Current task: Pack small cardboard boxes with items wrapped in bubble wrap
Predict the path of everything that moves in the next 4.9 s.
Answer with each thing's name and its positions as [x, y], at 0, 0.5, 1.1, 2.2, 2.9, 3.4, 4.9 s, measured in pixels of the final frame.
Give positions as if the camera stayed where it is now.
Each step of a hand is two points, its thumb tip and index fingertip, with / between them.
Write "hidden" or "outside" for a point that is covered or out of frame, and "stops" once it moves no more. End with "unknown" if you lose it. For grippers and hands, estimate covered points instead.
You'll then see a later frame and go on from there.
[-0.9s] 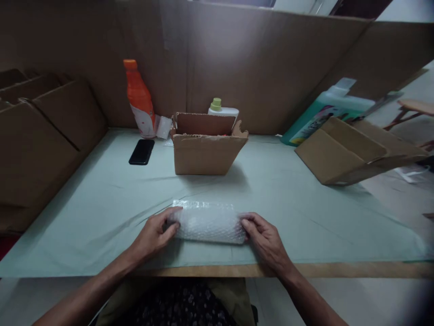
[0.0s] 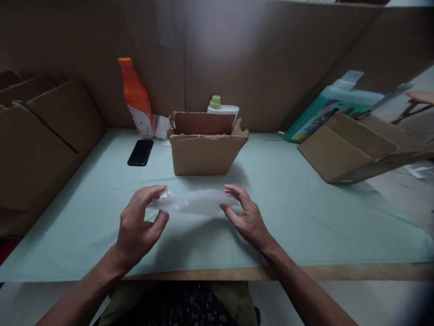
square bubble wrap sheet: [195, 201] [211, 228] [215, 228] [216, 219] [218, 224] [211, 222] [191, 129]
left hand: [166, 206]/[170, 196] [209, 259]/[212, 260] [202, 245]/[210, 240] [207, 226]/[211, 214] [209, 218]/[212, 203] [213, 235]/[212, 227] [177, 159]/[186, 155]
right hand: [224, 203]/[221, 189] [233, 216]/[220, 201] [235, 249]/[224, 215] [216, 245]/[208, 234] [221, 224]/[223, 210] [223, 227]/[224, 221] [201, 127]/[201, 128]

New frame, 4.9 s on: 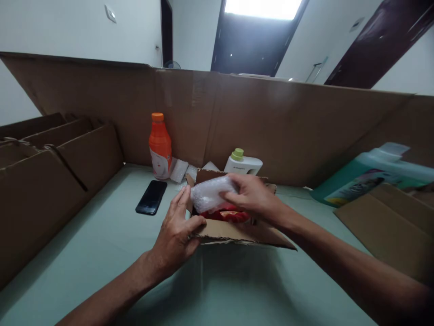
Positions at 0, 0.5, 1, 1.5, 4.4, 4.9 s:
square bubble wrap sheet: [213, 193] [202, 198] [198, 203] hidden hidden hidden
cardboard box with red packet: [234, 220] [231, 216] [230, 214] [230, 211] hidden hidden
cardboard box with white and purple packs: [35, 208] [35, 208] [35, 208] [35, 208] [35, 208] outside
left hand: [192, 227]/[203, 225] [190, 227]/[203, 224] [192, 227]/[203, 216] [209, 234]/[197, 201] unknown
right hand: [225, 193]/[224, 194] [199, 203]/[207, 202] [206, 201]/[208, 201] [255, 243]/[257, 224] [226, 319]/[210, 302] unknown

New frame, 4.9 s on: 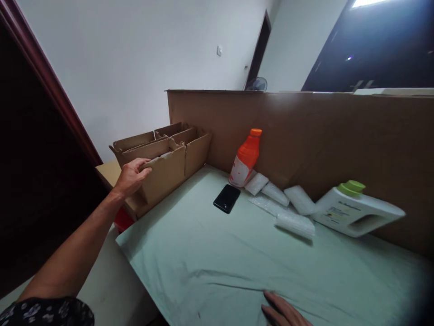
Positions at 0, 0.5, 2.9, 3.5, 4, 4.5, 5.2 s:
cardboard box with white and purple packs: [156, 174] [190, 239] [280, 273] [334, 288] stops
long bubble wrap strip: [295, 225] [295, 225] outside hidden outside outside outside
left hand: [151, 167]/[152, 165] [142, 266]/[145, 250] [241, 282]/[231, 252] outside [266, 325]/[256, 274] [243, 317]/[246, 303] [209, 285]/[207, 276]

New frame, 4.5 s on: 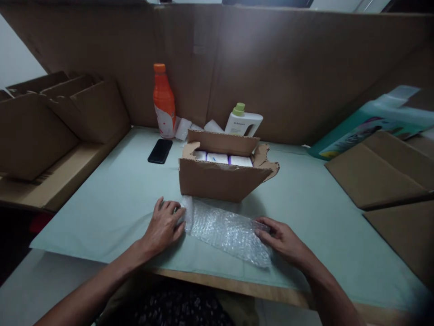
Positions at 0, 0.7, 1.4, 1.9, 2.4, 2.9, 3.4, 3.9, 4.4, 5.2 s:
long bubble wrap strip: [224, 231] [205, 228] [210, 223] stops
left hand: [182, 219]/[184, 211] [156, 217]/[155, 212] [181, 191]/[182, 167] [179, 151]/[177, 134] [181, 191]/[184, 172] [184, 179]/[177, 160] [184, 240]/[193, 218] [193, 184]/[185, 160] unknown
right hand: [255, 229]/[250, 228] [255, 226]/[248, 219] [235, 198]/[238, 200] [234, 202]/[234, 196] [239, 200]/[240, 193] [248, 190]/[248, 181] [229, 235]/[221, 224] [238, 188]/[240, 179] [249, 202]/[249, 194] [240, 194]/[242, 186]

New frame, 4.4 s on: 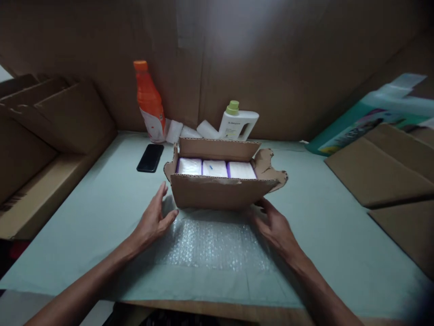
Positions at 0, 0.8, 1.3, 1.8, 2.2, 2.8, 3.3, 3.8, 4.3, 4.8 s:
cardboard box with white and purple packs: [219, 177] [220, 176] [221, 165] stops
long bubble wrap strip: [214, 243] [214, 243] [214, 243] [202, 251] [222, 264] [195, 252] [196, 249] [200, 256] [199, 252] [204, 254]
right hand: [249, 212]/[248, 201] [239, 203]/[240, 193] [234, 235]/[226, 218] [258, 248]/[260, 245] [277, 256]/[293, 228] [217, 258]/[210, 248] [219, 258]/[213, 252] [224, 254]/[218, 247] [210, 262]/[204, 251] [241, 236]/[237, 222]

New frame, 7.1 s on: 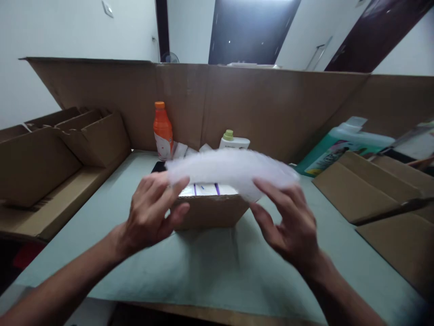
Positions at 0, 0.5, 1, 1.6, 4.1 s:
cardboard box with white and purple packs: [209, 204] [209, 204] [209, 204] [211, 196] [348, 192]
long bubble wrap strip: [231, 169] [209, 188] [215, 185] [208, 187] [208, 187]
left hand: [182, 204]/[189, 186] [190, 193]/[178, 199] [197, 188]/[200, 189] [190, 210]/[179, 193] [325, 205]/[311, 182]
right hand: [257, 204]/[253, 180] [235, 189]/[227, 192] [230, 174]/[232, 188] [228, 215]/[232, 204] [327, 225]/[343, 220]

